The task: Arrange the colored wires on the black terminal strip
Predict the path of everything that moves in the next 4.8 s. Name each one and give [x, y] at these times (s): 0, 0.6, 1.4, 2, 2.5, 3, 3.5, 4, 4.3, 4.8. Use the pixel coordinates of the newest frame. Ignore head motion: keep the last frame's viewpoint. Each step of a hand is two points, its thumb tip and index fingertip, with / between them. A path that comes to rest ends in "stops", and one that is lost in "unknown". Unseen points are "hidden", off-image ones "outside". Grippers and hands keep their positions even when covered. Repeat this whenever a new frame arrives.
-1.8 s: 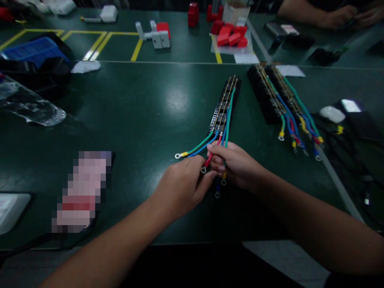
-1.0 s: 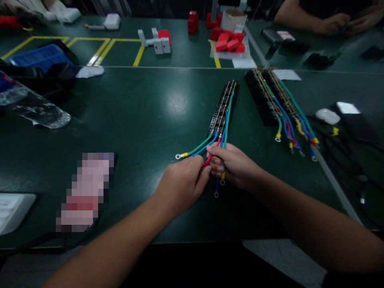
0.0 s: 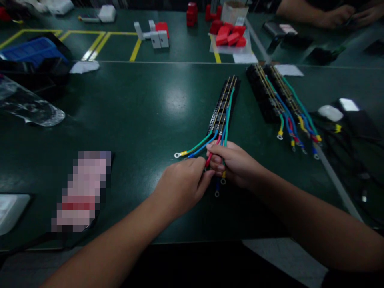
left hand: [211, 172]/[203, 176] [209, 172]/[203, 176] [206, 166]/[203, 166] [205, 163]/[201, 166] [206, 162]/[200, 167] [209, 160]/[208, 172] [206, 158]/[215, 163] [207, 157]/[211, 167] [207, 156]/[213, 165] [209, 157]/[211, 168]

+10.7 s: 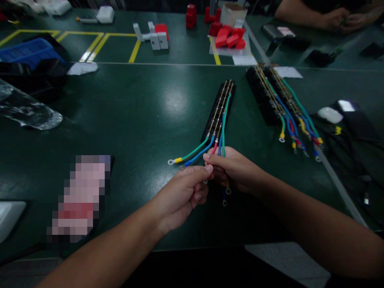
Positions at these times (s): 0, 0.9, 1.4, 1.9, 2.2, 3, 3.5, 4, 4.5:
left hand: [212, 166]/[211, 177] [210, 165]/[217, 171] [213, 166]/[215, 173] stops

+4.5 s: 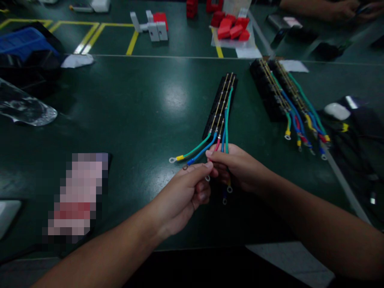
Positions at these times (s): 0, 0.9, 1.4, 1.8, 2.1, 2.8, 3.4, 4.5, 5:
left hand: [212, 164]/[216, 174] [212, 164]/[218, 170] [219, 168]/[217, 174] [217, 166]/[217, 172] [219, 166]/[215, 174] [212, 164]/[217, 171] [216, 167]/[216, 173] stops

